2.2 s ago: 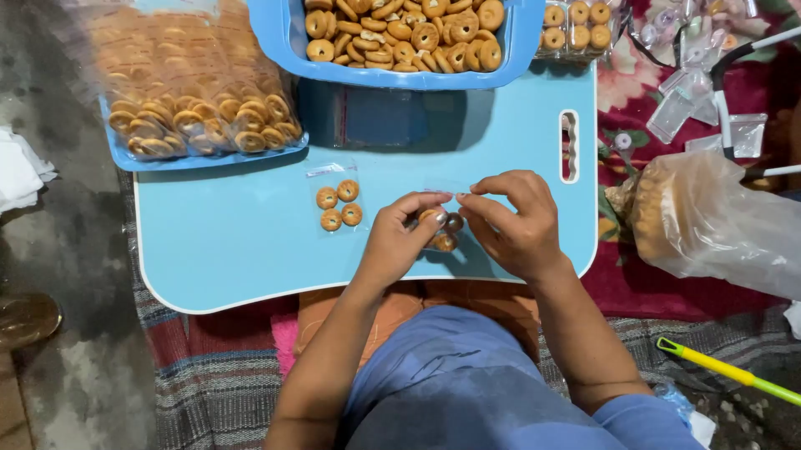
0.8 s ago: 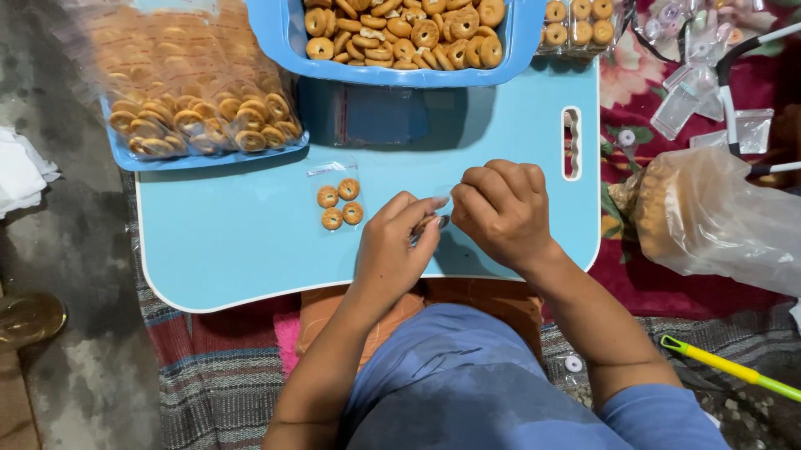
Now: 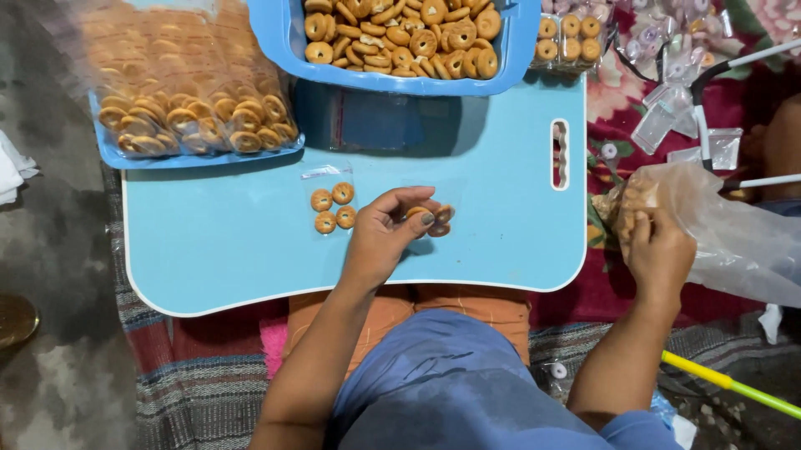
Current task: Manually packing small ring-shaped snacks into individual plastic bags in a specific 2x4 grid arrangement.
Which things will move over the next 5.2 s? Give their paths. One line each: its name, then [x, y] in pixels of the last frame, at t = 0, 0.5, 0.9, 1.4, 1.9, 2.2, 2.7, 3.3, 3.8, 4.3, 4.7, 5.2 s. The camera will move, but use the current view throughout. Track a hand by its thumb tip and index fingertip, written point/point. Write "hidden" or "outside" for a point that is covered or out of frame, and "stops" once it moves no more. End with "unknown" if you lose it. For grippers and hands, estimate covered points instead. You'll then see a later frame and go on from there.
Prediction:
small clear packet of ring biscuits: [431, 217] [426, 209] [436, 212] [439, 211] [443, 219] [440, 215] [439, 220] [436, 218] [433, 217] [485, 207] [499, 108] [481, 106]
small clear packet of ring biscuits: [333, 206] [333, 206] [333, 206] [333, 206] [333, 206] [333, 206] [333, 206] [333, 206] [333, 206] [324, 187] [431, 218] [431, 227]
left hand: [428, 219]/[430, 192] [422, 212]/[422, 191] [434, 213]/[431, 192] [430, 208]/[432, 193] [426, 212]/[427, 201] [415, 206]/[422, 199] [413, 203]/[416, 206] [409, 198]/[408, 216] [404, 206]/[412, 204] [371, 207]/[346, 179] [470, 267]/[453, 223] [434, 266]/[422, 240]
right hand: [642, 223]/[640, 205] [678, 199]/[713, 150] [493, 212]/[485, 197] [458, 203]/[453, 196] [463, 203]/[463, 199] [462, 199]/[463, 198] [464, 193]/[464, 199] [454, 201]/[465, 203] [464, 217]/[458, 194] [474, 213]/[467, 200] [511, 124]/[524, 95] [483, 133]/[477, 128]

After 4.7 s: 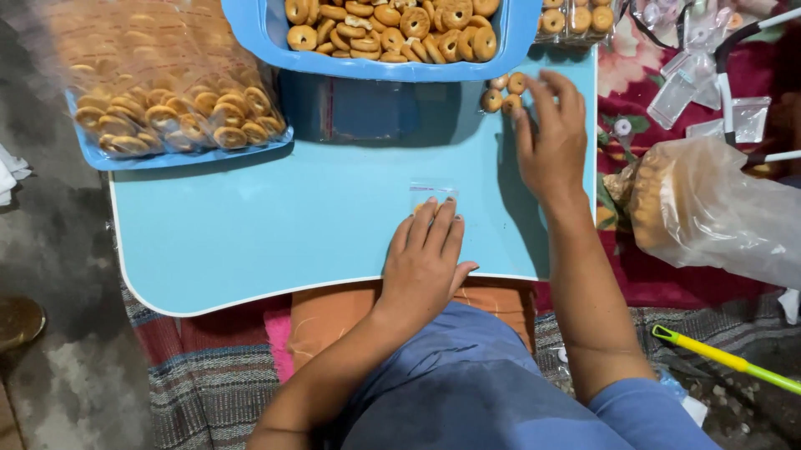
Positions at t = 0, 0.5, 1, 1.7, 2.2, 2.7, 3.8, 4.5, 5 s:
small clear packet of ring biscuits: [504, 94] [487, 92] stops
small clear packet of ring biscuits: [433, 212] [433, 222] [431, 231] [441, 241] [443, 246] [437, 241] [427, 227] stops
left hand: [474, 260]/[457, 216] [437, 260]/[425, 234] [432, 236]/[407, 203] [451, 252]/[450, 212] [454, 242]/[455, 211] [444, 245]/[447, 243] [436, 233]/[440, 201] [433, 231]/[436, 199] [413, 217]/[416, 193]
right hand: [517, 109]/[531, 78] [488, 119]/[482, 114] [443, 197]/[449, 195] [469, 201]/[465, 188] [464, 202]/[460, 206] [464, 203]/[458, 213] [622, 238]/[621, 225] [449, 211]/[447, 208] [447, 205]/[446, 204]

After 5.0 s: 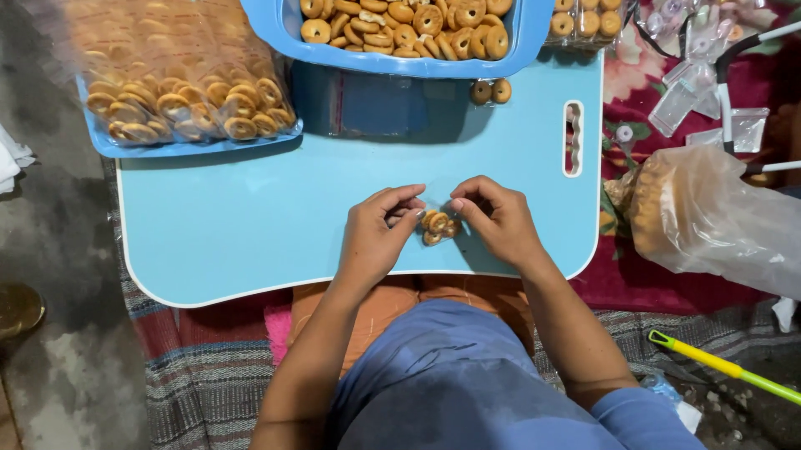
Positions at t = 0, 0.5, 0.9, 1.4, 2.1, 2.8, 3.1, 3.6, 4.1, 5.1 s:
small clear packet of ring biscuits: [438, 225] [439, 217] [440, 217] [442, 220] [440, 217] [444, 216] [447, 219] [468, 219] [463, 216] [464, 212]
left hand: [420, 213]/[422, 189] [440, 224]/[430, 171] [445, 223]/[437, 172] [447, 225]/[439, 173] [443, 217]/[433, 167] [440, 225]/[439, 178] [450, 227]/[446, 187] [455, 221]/[456, 208] [447, 210]/[446, 206] [442, 212]/[445, 204]
right hand: [454, 202]/[452, 201] [466, 201]/[462, 200] [434, 238]/[450, 195] [433, 236]/[449, 189] [433, 234]/[452, 199] [447, 227]/[456, 203] [459, 217]/[463, 211] [480, 214]/[475, 209] [484, 207]/[483, 204] [488, 207]/[481, 201]

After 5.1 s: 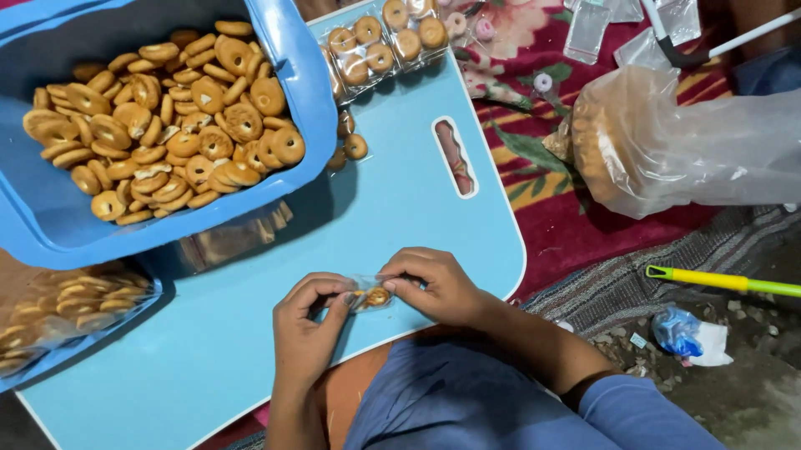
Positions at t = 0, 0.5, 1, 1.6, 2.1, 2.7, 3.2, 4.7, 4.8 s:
small clear packet of ring biscuits: [369, 296] [371, 295] [371, 294] [371, 301] [363, 312] [358, 313] [356, 320] [342, 304] [339, 304]
left hand: [351, 301]/[350, 292] [355, 294]/[354, 288] [359, 293]/[357, 288] [357, 306]/[355, 282] [369, 319]/[356, 303] [355, 315]/[342, 274] [339, 307]/[339, 287] [314, 305]/[300, 276] [313, 302]/[288, 269]
right hand: [389, 286]/[381, 281] [388, 288]/[380, 285] [388, 289]/[380, 285] [390, 288]/[382, 285] [382, 302]/[374, 297] [374, 299]/[369, 296] [367, 292]/[362, 298] [356, 306]/[336, 248] [356, 303]/[337, 242]

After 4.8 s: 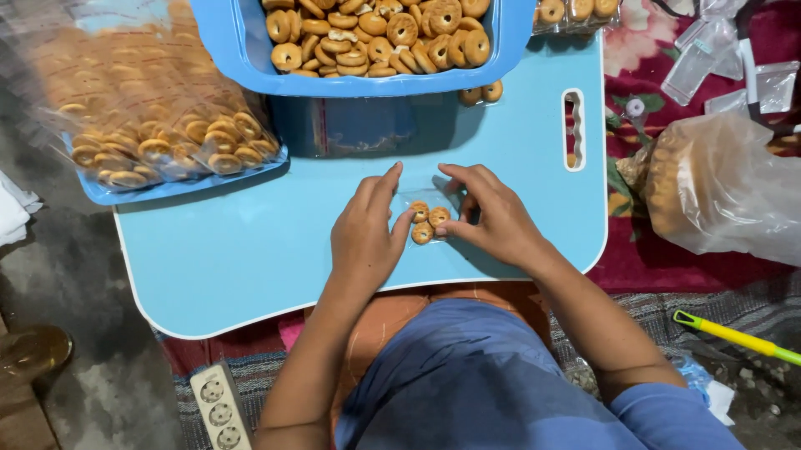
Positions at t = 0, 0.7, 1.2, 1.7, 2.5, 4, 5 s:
left hand: [408, 212]/[401, 171] [424, 217]/[437, 199] [429, 217]/[438, 202] [425, 219]/[440, 203] [427, 220]/[442, 209] [419, 197]/[403, 175] [410, 207]/[405, 181]
right hand: [438, 228]/[441, 166] [442, 223]/[443, 195] [446, 220]/[443, 215] [443, 220]/[445, 211] [448, 217]/[446, 202] [466, 175]/[462, 174] [448, 199]/[445, 186]

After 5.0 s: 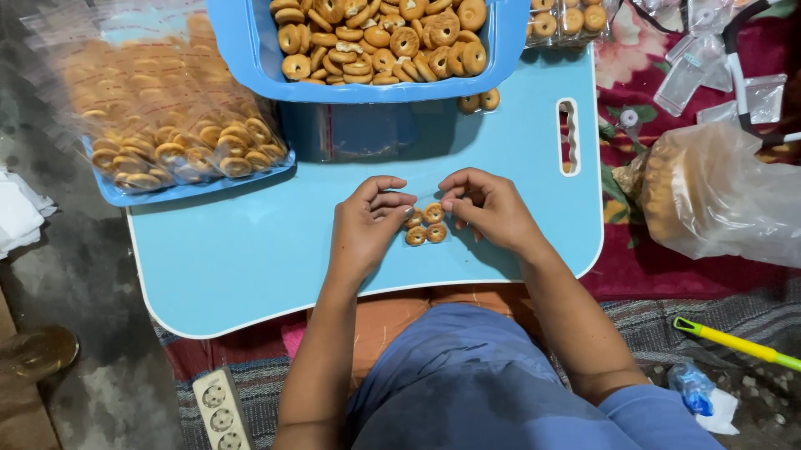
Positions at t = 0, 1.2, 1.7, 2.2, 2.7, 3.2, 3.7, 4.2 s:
small clear packet of ring biscuits: [424, 224] [430, 234] [426, 236] [428, 233] [429, 264] [479, 176] stops
left hand: [410, 211]/[406, 186] [409, 218]/[415, 220] [400, 222]/[409, 214] [382, 229]/[410, 211] [360, 228]/[342, 198] [356, 228]/[343, 199] stops
right hand: [447, 204]/[443, 192] [459, 198]/[456, 211] [449, 207]/[459, 218] [453, 231]/[448, 203] [420, 307]/[406, 256] [487, 168]/[513, 113] [455, 226]/[474, 142] [470, 192]/[465, 161]

